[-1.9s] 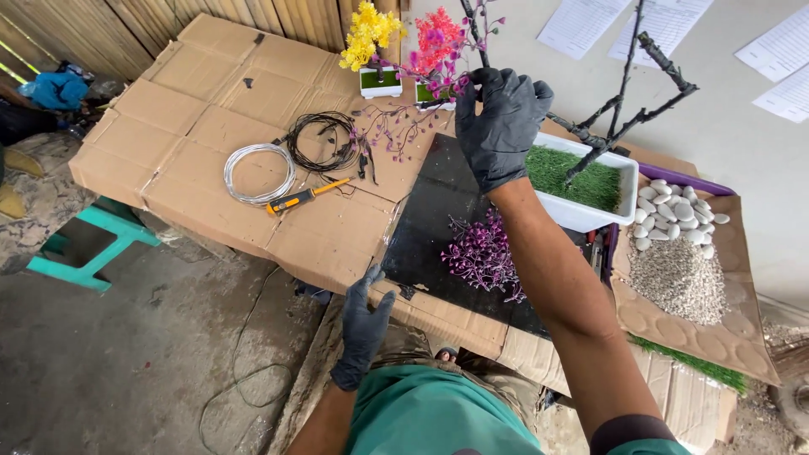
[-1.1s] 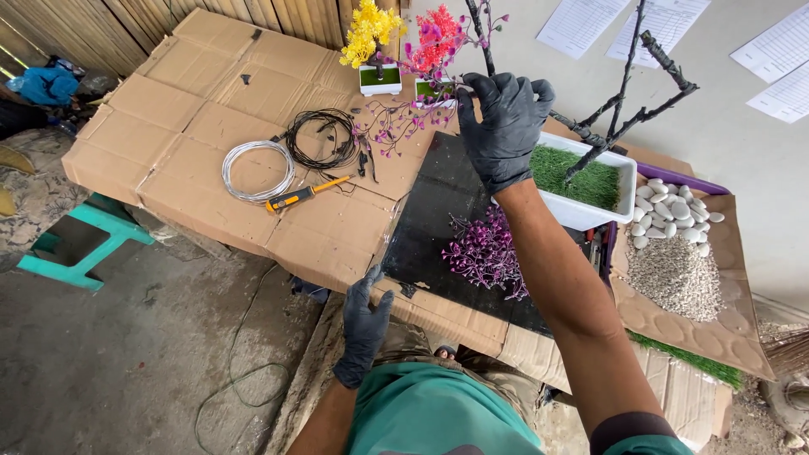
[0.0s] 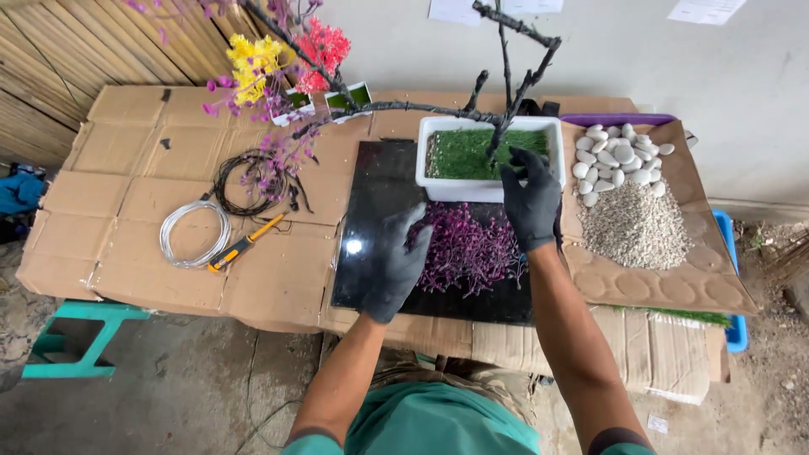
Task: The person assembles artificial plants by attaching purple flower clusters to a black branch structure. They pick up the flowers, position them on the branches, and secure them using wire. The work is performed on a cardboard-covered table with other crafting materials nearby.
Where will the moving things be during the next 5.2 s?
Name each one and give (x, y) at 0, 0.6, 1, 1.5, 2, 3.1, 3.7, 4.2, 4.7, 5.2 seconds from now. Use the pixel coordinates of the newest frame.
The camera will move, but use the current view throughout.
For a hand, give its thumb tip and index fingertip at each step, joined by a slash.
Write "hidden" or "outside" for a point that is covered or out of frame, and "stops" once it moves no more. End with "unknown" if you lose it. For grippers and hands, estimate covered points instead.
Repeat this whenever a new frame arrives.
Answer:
left hand: (432, 228)/(422, 208) (504, 147)/(493, 132) (500, 147)/(493, 136) (497, 148)/(492, 138) (506, 149)/(494, 131) (503, 152)/(498, 140) (501, 151)/(495, 140) (500, 153)/(490, 141) (502, 153)/(493, 138) (511, 148)/(498, 127)
right hand: (502, 171)/(509, 152) (493, 150)/(489, 145) (493, 156)/(490, 150) (491, 157)/(488, 154) (492, 146)/(486, 136) (492, 146)/(492, 147) (492, 148)/(492, 148) (497, 146)/(492, 145) (498, 147)/(494, 145) (497, 132)/(493, 119)

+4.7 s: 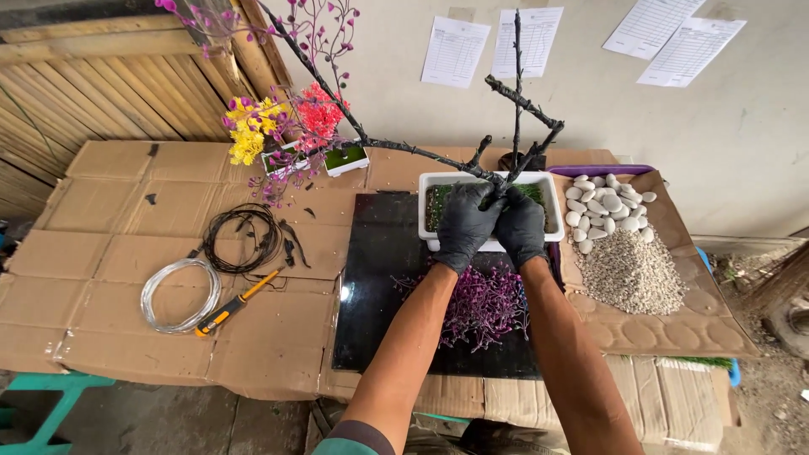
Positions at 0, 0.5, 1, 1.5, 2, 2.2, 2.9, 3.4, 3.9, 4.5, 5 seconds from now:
left hand: (505, 201)/(495, 187) (514, 196)/(501, 177) (438, 196)/(425, 184) (434, 200)/(426, 195) (433, 201)/(429, 199) (433, 203)/(432, 202) (393, 246)/(388, 232) (440, 309)/(433, 285) (434, 307)/(431, 291) (496, 338)/(500, 336) (465, 325)/(464, 324)
right hand: (498, 194)/(493, 191) (501, 182)/(497, 169) (564, 185)/(571, 179) (552, 202)/(560, 201) (557, 205)/(562, 204) (559, 206)/(566, 206) (595, 276)/(600, 269) (517, 326)/(533, 312) (539, 328)/(541, 328) (494, 342)/(506, 343) (472, 340)/(479, 331)

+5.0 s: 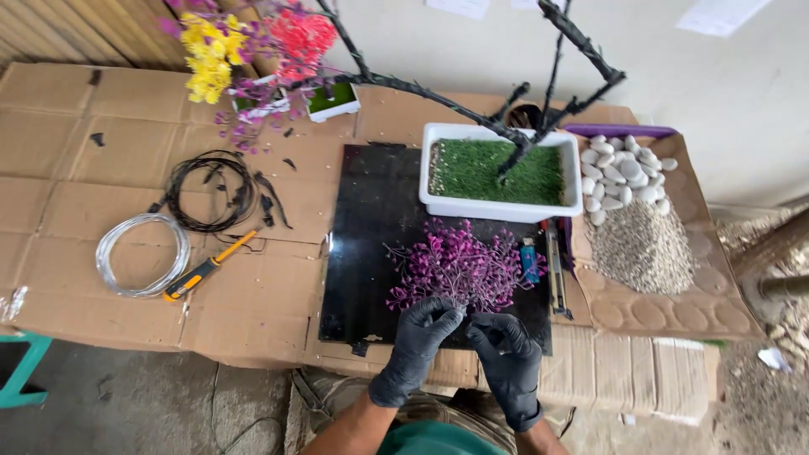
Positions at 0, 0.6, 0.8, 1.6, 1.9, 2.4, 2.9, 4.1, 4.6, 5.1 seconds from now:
purple flower sprig: (427, 286) (409, 282) (377, 284) (369, 270) (371, 260) (446, 161) outside outside stops
left hand: (462, 315)/(461, 313) (450, 305)/(448, 298) (440, 302)/(426, 293) (420, 274)/(415, 268) (420, 260)/(416, 260) (409, 204)/(397, 173) (362, 94)/(368, 78) (362, 83)/(360, 72) stops
right hand: (469, 330)/(477, 322) (461, 290)/(463, 288) (459, 278)/(456, 274) (430, 291)/(434, 277) (428, 274)/(429, 266) (432, 198)/(446, 197) (389, 21)/(400, 7) (362, 35)/(368, 18) stops

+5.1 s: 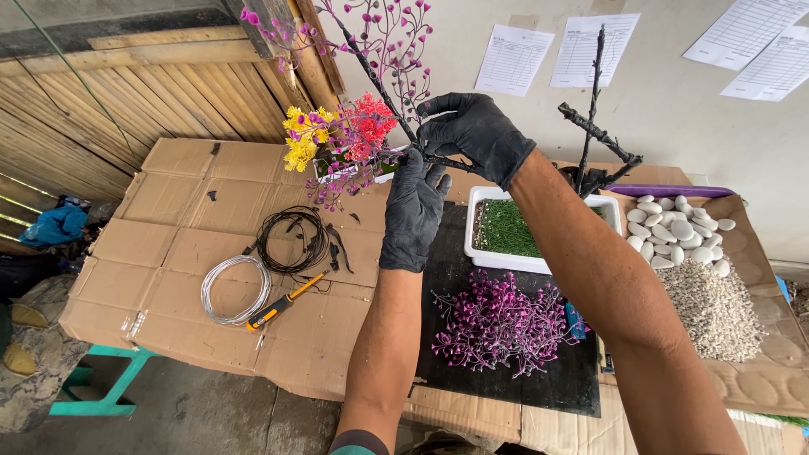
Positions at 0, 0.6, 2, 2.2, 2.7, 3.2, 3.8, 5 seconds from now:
purple flower sprig: (406, 76) (402, 73) (408, 79) (408, 102) (408, 102) hidden hidden hidden
left hand: (413, 157)/(415, 148) (414, 157)/(415, 146) (409, 156)/(416, 150) (408, 159)/(415, 152) (425, 273)/(414, 255) (477, 339)/(471, 314) (484, 343)/(480, 327) (494, 338)/(496, 330)
right hand: (412, 131)/(418, 115) (411, 132)/(413, 110) (414, 131)/(416, 112) (431, 129)/(436, 104) (508, 272)/(508, 254) (498, 315)/(509, 315) (503, 330)/(505, 325) (508, 368)/(520, 362)

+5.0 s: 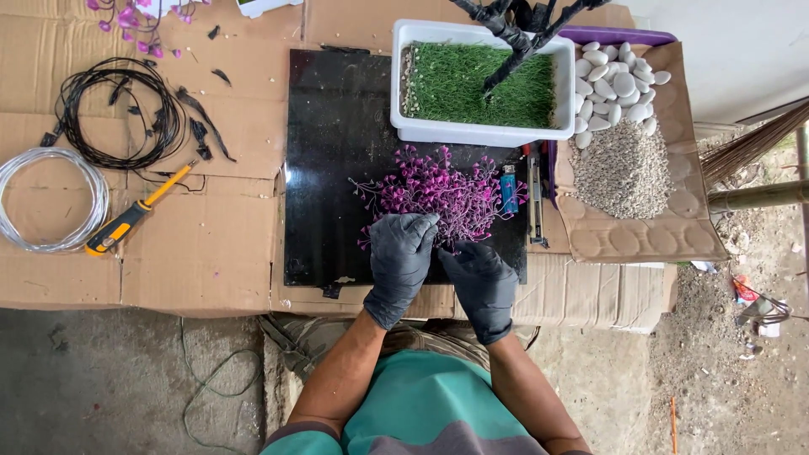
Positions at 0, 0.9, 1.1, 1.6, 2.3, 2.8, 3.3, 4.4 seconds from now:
purple flower sprig: (411, 222) (408, 218) (410, 215) (409, 207) (421, 235) (405, 216) (410, 228) (407, 232)
small purple flower sprig: hidden (472, 241) (461, 239) (507, 225) (534, 201) (514, 202) (511, 193) (511, 193)
left hand: (433, 223)/(436, 214) (473, 233)/(451, 187) (448, 220)/(444, 203) (405, 207)/(404, 197) (418, 243)/(423, 239) (383, 224)/(386, 216) (391, 232)/(395, 220) (396, 301)/(399, 288)
right hand: (446, 251)/(459, 243) (487, 248)/(493, 246) (470, 254)/(479, 249) (516, 247)/(520, 249) (555, 231)/(559, 241) (525, 243)/(524, 245) (497, 235)/(513, 212) (451, 249)/(455, 247)

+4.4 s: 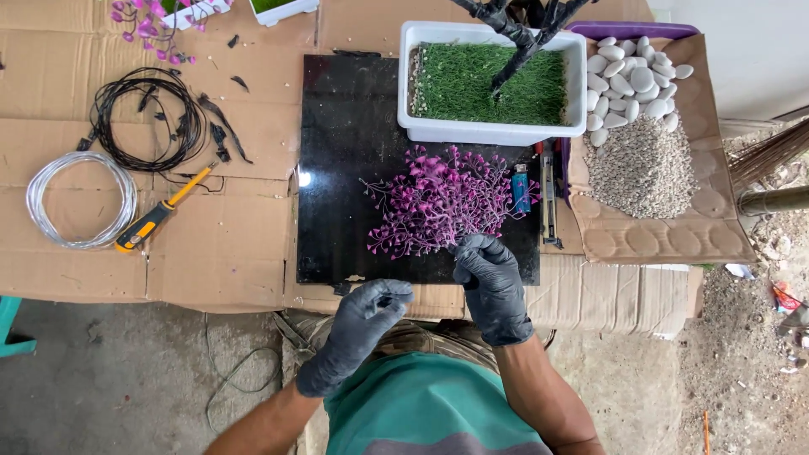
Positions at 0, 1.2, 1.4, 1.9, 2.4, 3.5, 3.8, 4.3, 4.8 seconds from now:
purple flower sprig: (417, 235) (380, 225) (382, 210) (350, 201) (320, 178) (249, 60) outside outside outside
left hand: (405, 303)/(409, 291) (432, 245)/(430, 239) (427, 241)/(418, 230) (410, 203)/(397, 207) (391, 179)/(368, 165) (351, 59)/(339, 58) outside outside outside
right hand: (461, 252)/(465, 250) (436, 251)/(442, 249) (429, 247)/(431, 248) (404, 209)/(400, 211) (382, 184)/(382, 182) (382, 64)/(381, 64) outside outside outside

